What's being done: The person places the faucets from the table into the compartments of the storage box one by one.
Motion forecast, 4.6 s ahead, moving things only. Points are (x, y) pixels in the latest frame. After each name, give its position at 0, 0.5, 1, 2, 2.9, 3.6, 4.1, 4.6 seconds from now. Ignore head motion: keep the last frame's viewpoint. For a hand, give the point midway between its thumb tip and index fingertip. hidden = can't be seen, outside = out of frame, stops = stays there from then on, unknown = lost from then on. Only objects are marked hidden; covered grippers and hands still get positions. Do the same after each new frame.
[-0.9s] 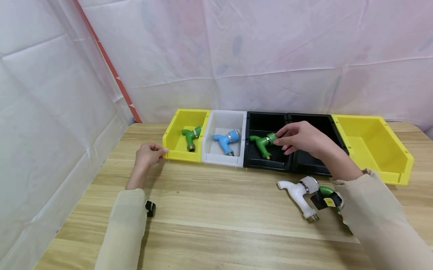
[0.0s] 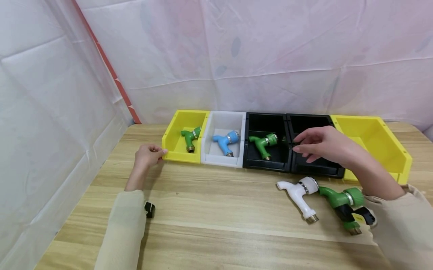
right hand: (304, 147) (321, 153) (343, 161) (364, 179) (365, 190) (367, 197) stops

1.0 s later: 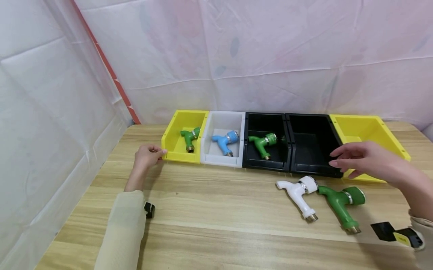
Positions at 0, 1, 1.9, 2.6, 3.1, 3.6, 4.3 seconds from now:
right hand: (342, 160) (363, 178) (364, 189) (366, 196) (366, 198) (366, 197) (367, 194)

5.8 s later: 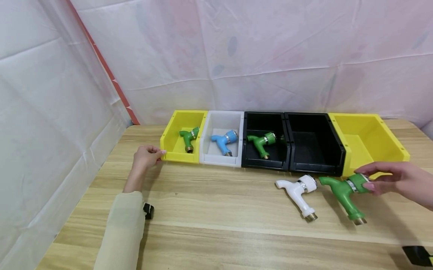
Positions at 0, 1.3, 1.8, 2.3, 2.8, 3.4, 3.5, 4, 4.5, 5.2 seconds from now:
green faucet: hidden (329, 172) (325, 166) (322, 162) (319, 159) (318, 155) (317, 153) (314, 149) (311, 143) (309, 139)

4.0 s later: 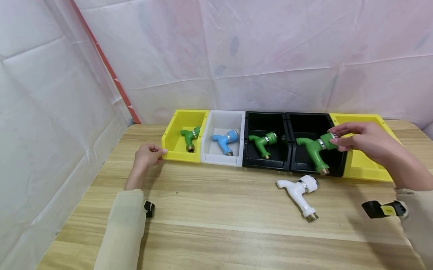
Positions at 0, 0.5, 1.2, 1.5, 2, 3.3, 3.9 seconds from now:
green faucet: (315, 149) (312, 143) (310, 139) (307, 138) (305, 142) (302, 144) (303, 145)
right hand: (341, 135) (338, 131) (334, 126) (330, 125) (324, 130) (321, 133) (325, 134)

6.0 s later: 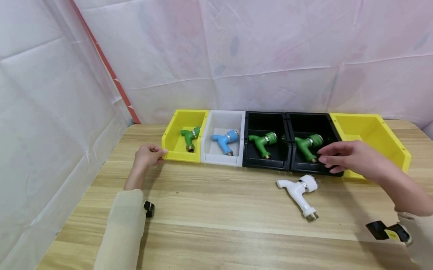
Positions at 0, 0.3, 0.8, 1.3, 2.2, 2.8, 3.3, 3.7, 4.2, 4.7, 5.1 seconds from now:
white faucet: (297, 191) (297, 191) (297, 191) (297, 191) (296, 194) (296, 194) (296, 194) (296, 194) (297, 194) (302, 195) (308, 196)
right hand: (331, 157) (329, 163) (327, 171) (324, 177) (323, 182) (320, 185) (319, 187) (319, 187) (320, 185) (325, 185) (331, 184)

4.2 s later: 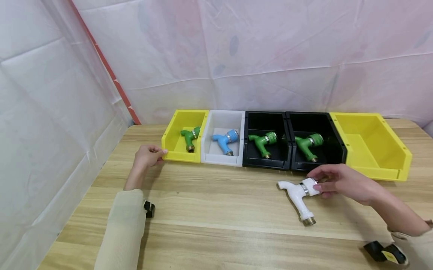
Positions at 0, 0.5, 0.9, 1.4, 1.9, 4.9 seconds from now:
white faucet: (297, 194) (302, 195) (308, 195) (317, 191) (328, 183) hidden
right hand: (321, 185) (325, 184) (332, 183) (342, 176) (355, 169) unknown

